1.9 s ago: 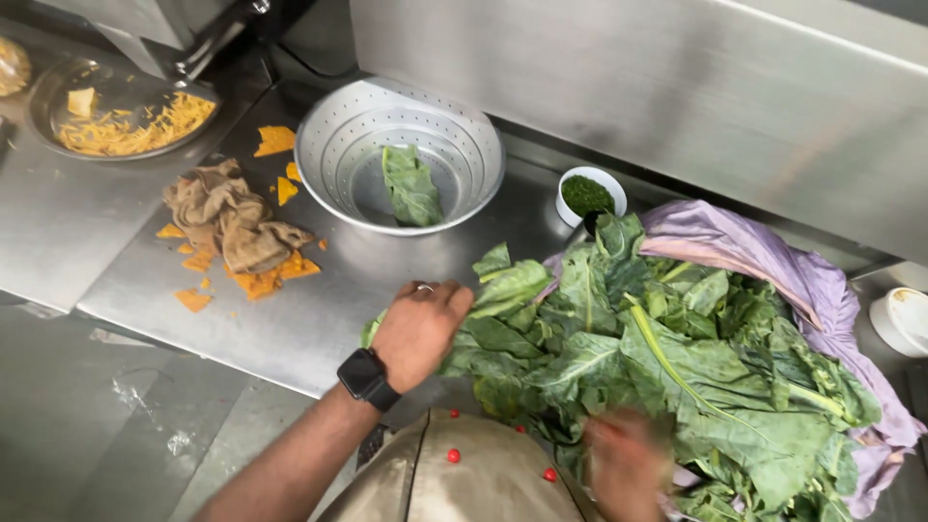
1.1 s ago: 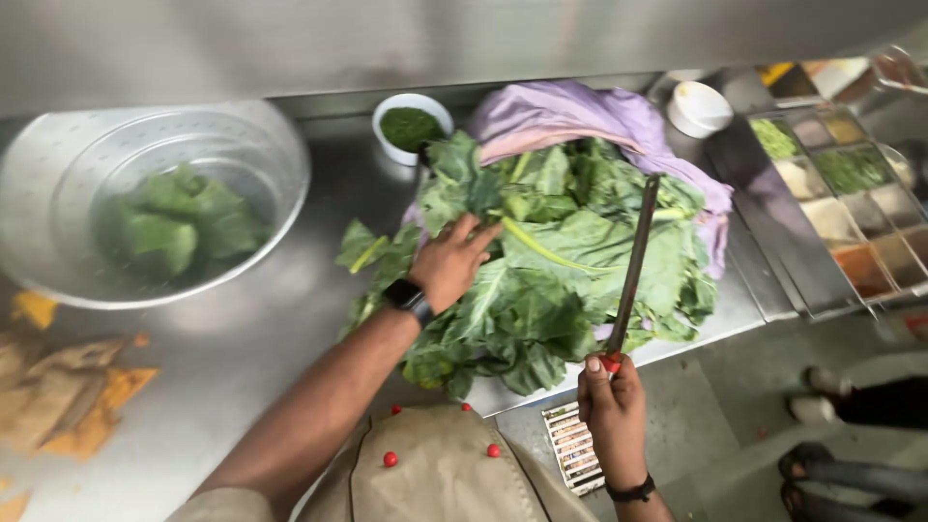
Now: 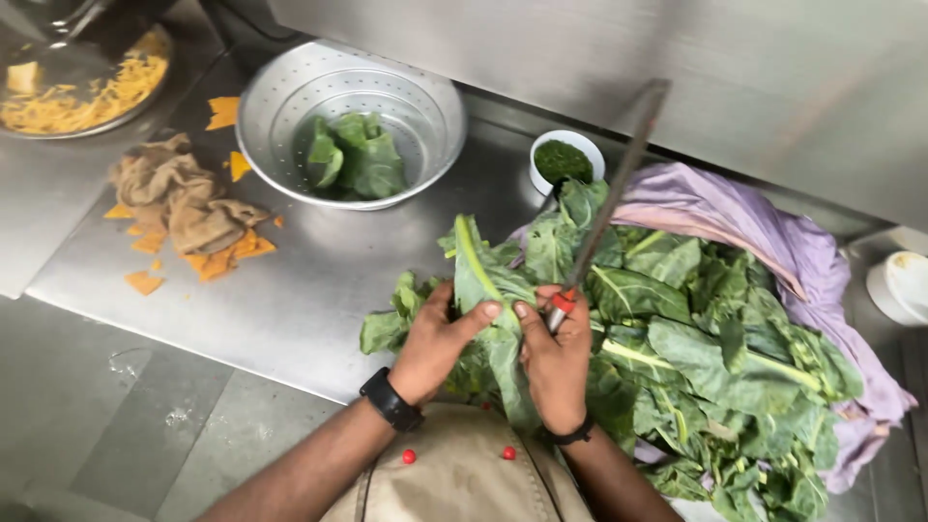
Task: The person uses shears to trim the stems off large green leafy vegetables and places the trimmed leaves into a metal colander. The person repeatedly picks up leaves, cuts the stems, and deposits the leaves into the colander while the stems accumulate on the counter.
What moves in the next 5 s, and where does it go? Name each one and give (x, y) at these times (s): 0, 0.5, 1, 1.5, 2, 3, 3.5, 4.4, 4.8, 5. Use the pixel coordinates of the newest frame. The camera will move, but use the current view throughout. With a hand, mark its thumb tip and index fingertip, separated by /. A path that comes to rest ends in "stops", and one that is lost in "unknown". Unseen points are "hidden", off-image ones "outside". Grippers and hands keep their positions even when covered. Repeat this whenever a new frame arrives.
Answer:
long knife with red handle: (609, 206) (573, 270) (545, 330) (523, 376) (621, 370) (667, 306) (563, 239) (504, 349) (533, 298) (628, 356)
broad green leaf with thick stem: (490, 307) (440, 280) (420, 291) (344, 116) (336, 135) (336, 135) (336, 135) (336, 135) hidden hidden
bunch of leafy stem trimmings: hidden hidden hidden (420, 329) (413, 327) (390, 252) (356, 257) stops
dark green veined leaf: hidden hidden hidden hidden hidden hidden (463, 338) (361, 179) (321, 117) (304, 139)
left hand: (497, 315)/(478, 288) (402, 297)/(407, 281) (374, 281)/(379, 267) (298, 94)/(263, 67) (425, 270)/(428, 233) (408, 278)/(409, 267) (399, 358)/(413, 327) (314, 238)/(300, 229) (301, 147)/(268, 108) (357, 196)/(343, 171)
right hand: (525, 311)/(543, 296) (516, 361)/(524, 343) (503, 406)/(513, 403) (518, 449)/(525, 447) (584, 450)/(584, 440) (581, 395)/(593, 387) (479, 331)/(486, 315) (496, 417)/(502, 409) (508, 395)/(512, 379) (563, 434)/(566, 419)

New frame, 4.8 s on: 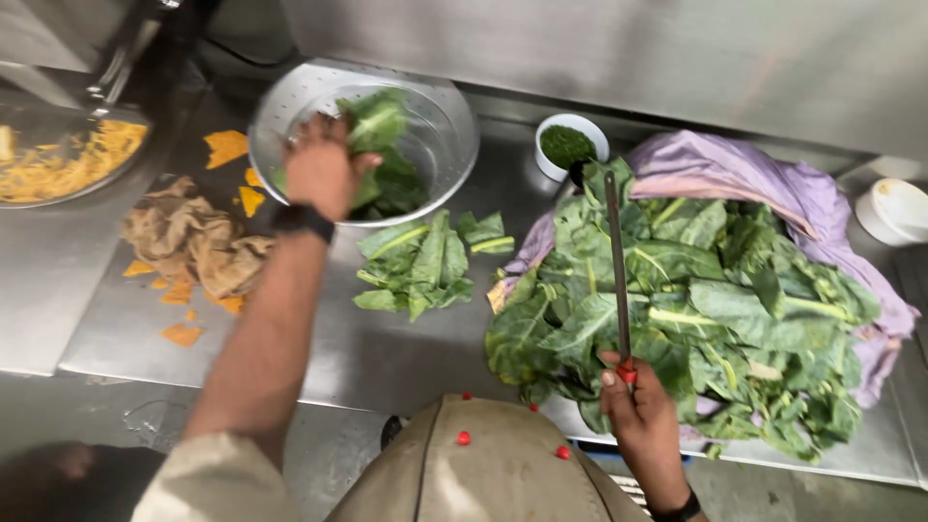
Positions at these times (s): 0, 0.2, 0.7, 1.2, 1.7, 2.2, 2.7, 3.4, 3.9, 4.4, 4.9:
long knife with red handle: (619, 283) (721, 330) (843, 372) (846, 361) (729, 352) (630, 345) (788, 434) (651, 377) (582, 349) (717, 382) (719, 380)
dark green veined leaf: (374, 125) (365, 147) stops
blue-green leaf with white vein: (583, 328) (583, 328) (583, 328) (605, 330) (462, 285) (316, 133) (343, 154) (343, 154) hidden hidden hidden
pale green leaf: (580, 239) (580, 239) (580, 239) (580, 239) (580, 239) (580, 239) (580, 293) (529, 253) (348, 135) (323, 142) (323, 142)
large dark green leaf: hidden hidden hidden hidden hidden hidden hidden (595, 228) (595, 228) (595, 228) (623, 246)
left hand: (377, 156)/(344, 122) (429, 200)/(412, 177) (541, 270)/(537, 245) (586, 321)/(586, 302) (454, 280)/(442, 272) (341, 136)/(310, 116) (576, 261)/(607, 251) (510, 264)/(502, 244) (334, 141)/(303, 119) (483, 339)/(491, 308) (581, 215)/(606, 192)
right hand: (608, 379)/(606, 363) (666, 412)/(663, 396) (765, 448)/(756, 430) (776, 441)/(769, 423) (612, 375)/(614, 349) (600, 431)/(598, 415) (704, 498)/(699, 479) (682, 411)/(691, 381) (590, 430)/(591, 415) (658, 464)/(656, 449) (688, 469)/(687, 452)

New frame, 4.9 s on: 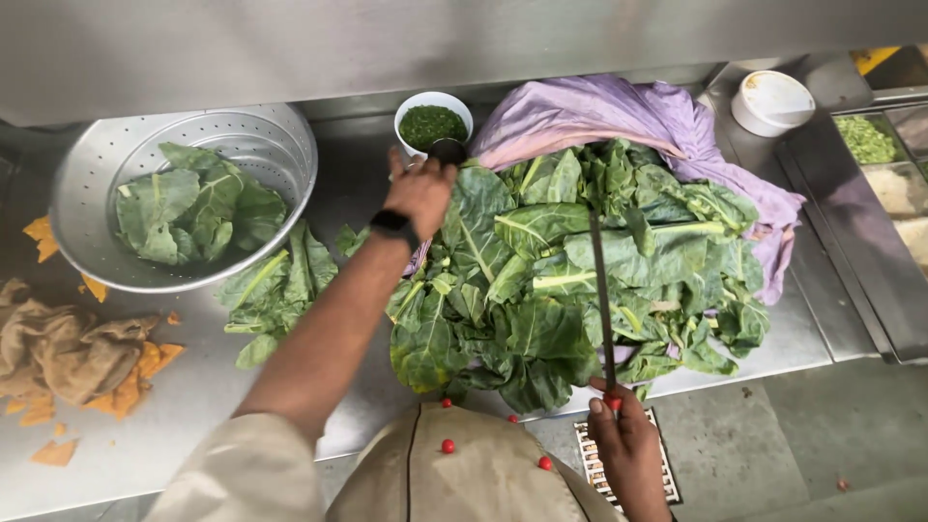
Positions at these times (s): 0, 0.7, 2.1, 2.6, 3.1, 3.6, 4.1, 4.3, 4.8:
long knife with red handle: (603, 312) (491, 279) (619, 300) (666, 276) (673, 293) (310, 225) (402, 228) (424, 276) (453, 337)
large dark green leaf: (476, 218) (393, 293) (138, 228) stops
long green leaf with pale stem: (568, 280) (568, 280) (568, 280) (568, 280) (510, 289) (336, 331) (276, 281) (296, 321) (204, 280)
left hand: (435, 198)/(451, 168) (344, 299)/(345, 278) (337, 434)/(307, 382) (451, 294)/(439, 276) (415, 286)/(422, 257) (298, 330)/(291, 293) (266, 342)/(264, 330) (259, 340)/(250, 336) (158, 293)/(146, 275)
right hand: (597, 405)/(596, 388) (505, 373)/(506, 352) (575, 389)/(571, 371) (632, 362)/(624, 347) (637, 388)/(634, 370) (340, 352)/(343, 302) (393, 346)/(396, 306) (427, 385)/(430, 348) (495, 408)/(496, 388)

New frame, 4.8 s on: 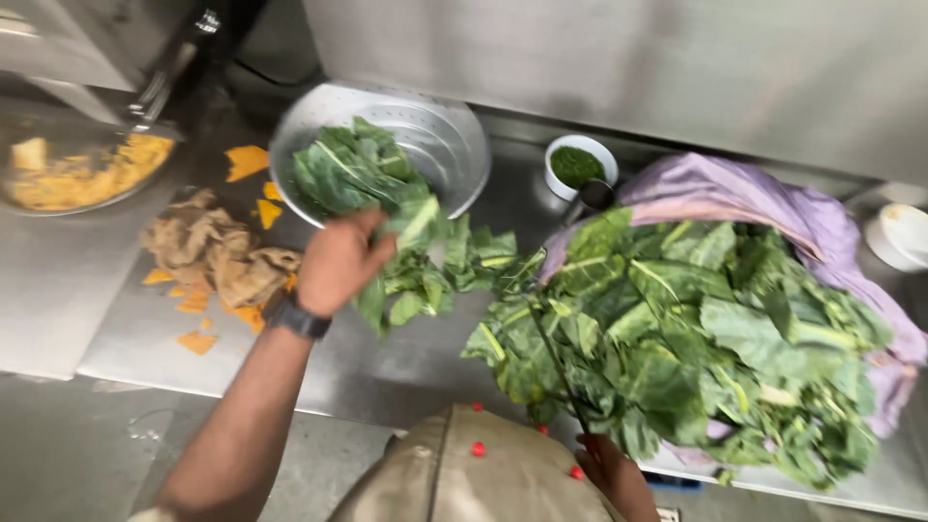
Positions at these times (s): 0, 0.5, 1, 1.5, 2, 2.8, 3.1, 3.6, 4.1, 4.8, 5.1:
long knife with red handle: (560, 374) (759, 408) (870, 446) (847, 390) (714, 393) (545, 397) (560, 355) (667, 393) (674, 382) (684, 368) (736, 377)
long green leaf with pale stem: (397, 244) (401, 191) (401, 191) (401, 191) (401, 191) (401, 191) (401, 191) (401, 191) hidden hidden hidden
yellow-green leaf: (597, 239) (597, 239) (597, 239) (471, 280) (411, 325) (366, 277) (300, 146) (397, 159) (397, 159) hidden hidden
green leaf with yellowed edge: (525, 355) (525, 355) (516, 348) (491, 318) (491, 318) (491, 318) (491, 318) (515, 299) (491, 293) (370, 180) (370, 180)
left hand: (391, 242)/(385, 225) (562, 328)/(566, 288) (581, 289)/(570, 262) (447, 293)/(448, 291) (394, 335)/(401, 290) (375, 287)/(364, 279) (337, 144)/(294, 120) (503, 285)/(497, 273) (499, 292)/(496, 284) (395, 260)/(376, 230) (450, 320)/(461, 294)
right hand: (586, 460)/(590, 441) (707, 483)/(700, 466) (792, 514)/(790, 495) (772, 471)/(771, 452) (600, 407)/(600, 381) (535, 464)/(541, 448) (548, 454)/(554, 435) (639, 476)/(644, 452) (650, 397)/(653, 371) (668, 460)/(668, 440) (699, 475)/(700, 453)

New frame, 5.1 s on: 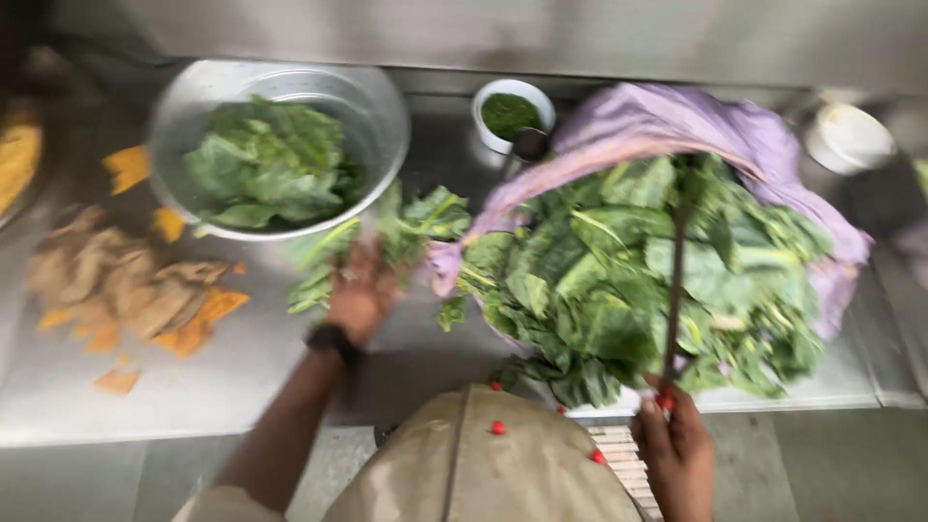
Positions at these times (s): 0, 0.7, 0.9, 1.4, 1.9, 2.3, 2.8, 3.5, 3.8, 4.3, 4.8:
long knife with red handle: (674, 302) (747, 353) (764, 351) (557, 214) (550, 281) (546, 323) (542, 365) (829, 404) (846, 373) (568, 281) hidden
green leaf with pale midrib: (616, 232) (643, 237) (563, 281) (500, 339) (393, 297) (371, 297) (275, 143) stops
broad pale blue-green leaf: (710, 273) (710, 273) (710, 273) (710, 273) (710, 273) (710, 273) (710, 273) (774, 281) (612, 270) (463, 267) (407, 249)
left hand: (392, 289)/(399, 259) (586, 236)/(612, 219) (495, 245)/(514, 226) (476, 328)/(475, 283) (371, 316)/(363, 301) (340, 293)/(335, 283) (236, 115)/(192, 98) (740, 272)/(742, 242) (572, 269)/(569, 254) (432, 289)/(420, 265) (379, 269)/(371, 262)
right hand: (646, 401)/(646, 379) (707, 445)/(710, 424) (716, 437)/(718, 416) (518, 334)/(541, 268) (516, 345)/(523, 323) (496, 394)/(504, 377) (539, 422)/(543, 403) (764, 468)/(759, 448) (769, 453)/(771, 429) (569, 376)/(573, 351) (519, 382)/(527, 373)

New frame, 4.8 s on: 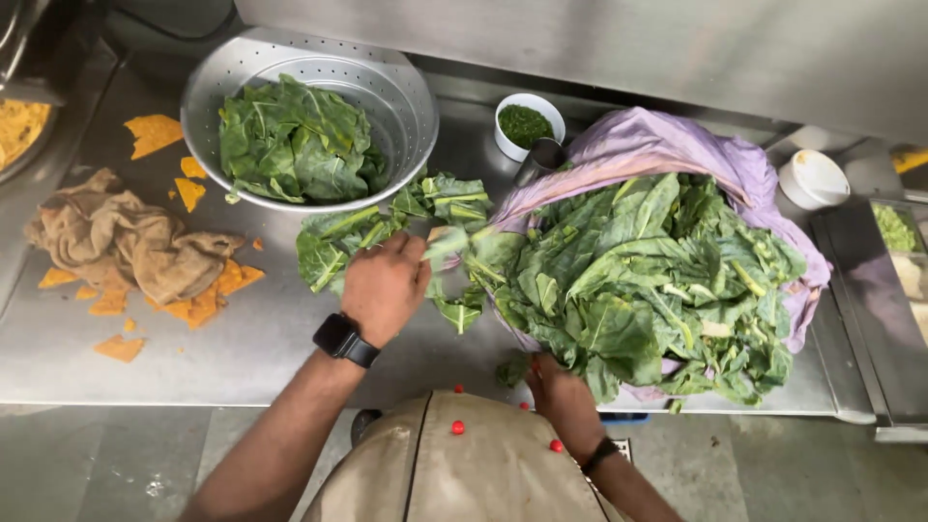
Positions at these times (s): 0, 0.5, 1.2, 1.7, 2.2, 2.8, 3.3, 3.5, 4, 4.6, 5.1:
long knife with red handle: hidden hidden (808, 391) (815, 328) (699, 286) (587, 315) (567, 323) (560, 326) (543, 332) (828, 391) (794, 367)
broad pale blue-green leaf: (442, 249) (319, 137) (294, 162) (294, 162) (294, 162) (294, 162) (294, 162) (294, 162) hidden hidden hidden
narrow green leaf with long stem: hidden hidden (683, 284) (631, 272) (405, 249) (402, 301) (435, 267) (447, 273) (320, 128) (498, 169) (498, 169)
long pale green leaf: (645, 207) (645, 207) (645, 207) (645, 207) (645, 207) (645, 207) (645, 207) (645, 207) (645, 207) (645, 207) (608, 263)
left hand: (422, 264)/(415, 257) (309, 122)/(266, 93) (668, 292)/(668, 257) (612, 289)/(606, 265) (398, 307)/(383, 310) (371, 299)/(387, 288) (416, 273)/(412, 264) (435, 272)/(422, 267) (336, 144)/(334, 108) (560, 261)/(590, 241) (576, 243)/(586, 224)
right hand: (535, 383)/(542, 376) (587, 412)/(589, 395) (754, 457)/(745, 442) (763, 409)/(756, 394) (654, 378)/(652, 361) (581, 402)/(581, 386) (620, 410)/(624, 380) (534, 393)/(541, 371) (554, 413)/(553, 400) (765, 463)/(758, 442) (742, 446)/(737, 428)

